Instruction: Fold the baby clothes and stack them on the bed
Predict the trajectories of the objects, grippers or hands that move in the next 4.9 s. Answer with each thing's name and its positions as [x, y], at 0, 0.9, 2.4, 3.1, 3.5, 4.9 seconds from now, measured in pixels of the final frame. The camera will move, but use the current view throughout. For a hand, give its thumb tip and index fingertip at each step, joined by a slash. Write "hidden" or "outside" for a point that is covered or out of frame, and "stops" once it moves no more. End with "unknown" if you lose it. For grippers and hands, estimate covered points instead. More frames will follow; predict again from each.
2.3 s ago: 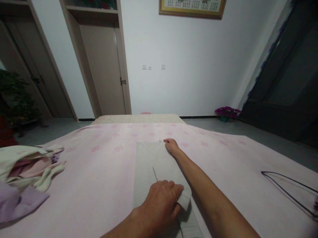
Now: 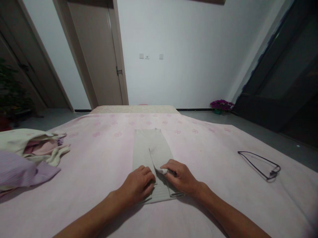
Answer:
left hand: [152, 183]/[154, 184] [149, 140]/[149, 143] [161, 151]/[161, 142] [162, 143]/[161, 137] [157, 148]/[157, 141] [155, 184]/[158, 185]
right hand: [167, 175]/[161, 174] [169, 181]/[162, 179] [166, 181]/[164, 183] [164, 185]/[162, 182] [167, 172]/[165, 173] [149, 143]/[148, 144]

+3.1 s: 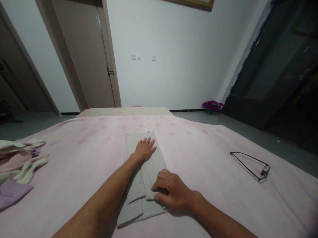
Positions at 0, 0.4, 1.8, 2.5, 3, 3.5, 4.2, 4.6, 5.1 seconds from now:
left hand: [155, 148]/[154, 141] [150, 153]/[150, 145] [147, 197]/[150, 197] [148, 194]/[148, 195] [152, 195]/[160, 182] [153, 194]/[160, 183] [154, 164]/[152, 150] stops
right hand: [156, 197]/[155, 194] [160, 181]/[158, 182] [141, 148]/[140, 149] [158, 139]/[157, 136] [154, 138]/[152, 134] [153, 136]/[151, 134] [153, 134]/[152, 131] [155, 133]/[152, 130] [147, 139]/[149, 133]

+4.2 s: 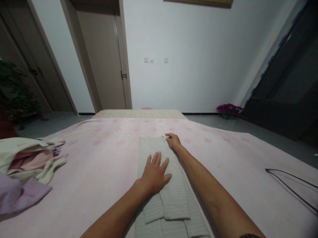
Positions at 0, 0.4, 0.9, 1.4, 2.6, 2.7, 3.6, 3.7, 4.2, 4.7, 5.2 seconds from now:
light grey ribbed baby top: [161, 177] [161, 177] [160, 177] [160, 182] [160, 181] [161, 182] [162, 185] [162, 185] [163, 184] [163, 184] [158, 179]
left hand: [171, 175]/[169, 159] [172, 176]/[168, 159] [171, 175]/[168, 159] [151, 158]/[150, 149] [157, 181]/[157, 165] [157, 190]/[159, 172] [136, 208]/[144, 202] [136, 211]/[145, 202] [137, 203]/[148, 198] [142, 207]/[150, 203] [138, 191]/[141, 191]
right hand: [168, 140]/[166, 135] [170, 139]/[166, 135] [162, 145]/[163, 138] [158, 172]/[156, 158] [161, 189]/[157, 170] [164, 198]/[158, 176] [192, 196]/[182, 188] [191, 197]/[180, 191] [188, 202]/[179, 192] [188, 210]/[179, 195] [179, 187]/[173, 179]

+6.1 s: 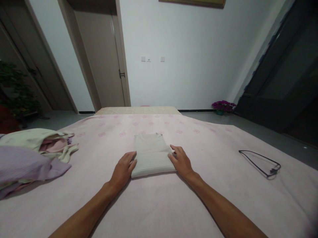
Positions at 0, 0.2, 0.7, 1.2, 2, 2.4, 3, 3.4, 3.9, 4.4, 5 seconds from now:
light grey ribbed baby top: [152, 155] [151, 154] [152, 155] [151, 154] [152, 151] [152, 151] [149, 155] [147, 148] [145, 149] [146, 148] [147, 150]
left hand: [136, 160]/[138, 153] [136, 161]/[137, 154] [130, 171]/[137, 156] [133, 175]/[138, 156] [133, 161]/[137, 155] [132, 159]/[136, 157] [132, 170]/[133, 166] [132, 151]/[131, 146] [132, 147]/[130, 144] [133, 147]/[131, 150] [126, 155]/[130, 155]
right hand: [171, 154]/[170, 145] [170, 155]/[167, 151] [173, 159]/[166, 152] [174, 164]/[168, 152] [172, 165]/[167, 152] [172, 161]/[164, 152] [170, 160]/[165, 159] [166, 145]/[165, 150] [161, 143]/[164, 144] unknown

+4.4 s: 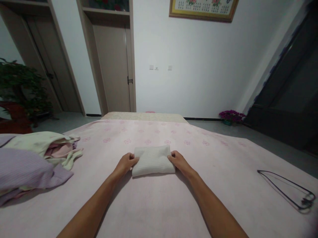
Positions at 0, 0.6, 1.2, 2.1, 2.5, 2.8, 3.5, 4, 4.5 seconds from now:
light grey ribbed baby top: [153, 161] [154, 164] [153, 165] [152, 163] [182, 141] [197, 119] [196, 129] [194, 138] [194, 138]
left hand: [139, 158]/[136, 161] [131, 167]/[134, 167] [147, 178]/[145, 175] [136, 169]/[139, 160] [134, 160]/[136, 156] [139, 162]/[141, 163] [139, 161]/[140, 165] [137, 164]/[140, 164] [134, 167]/[138, 164]

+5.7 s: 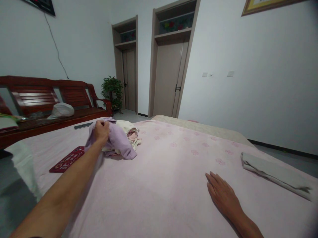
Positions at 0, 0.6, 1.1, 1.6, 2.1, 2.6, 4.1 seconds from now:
lilac baby top: [112, 138] [178, 175] [175, 175] [174, 175] [174, 175] [180, 178] [185, 184]
left hand: [109, 122]/[109, 124] [168, 167]/[169, 169] [166, 172]/[168, 172] [172, 181]/[173, 175] [163, 172]/[168, 171] [161, 166]/[163, 164] [177, 181]/[178, 186]
right hand: [210, 185]/[207, 176] [223, 181]/[221, 173] [217, 182]/[214, 171] [216, 182]/[213, 181] [226, 182]/[222, 180] [255, 187]/[250, 185] [245, 181]/[241, 182]

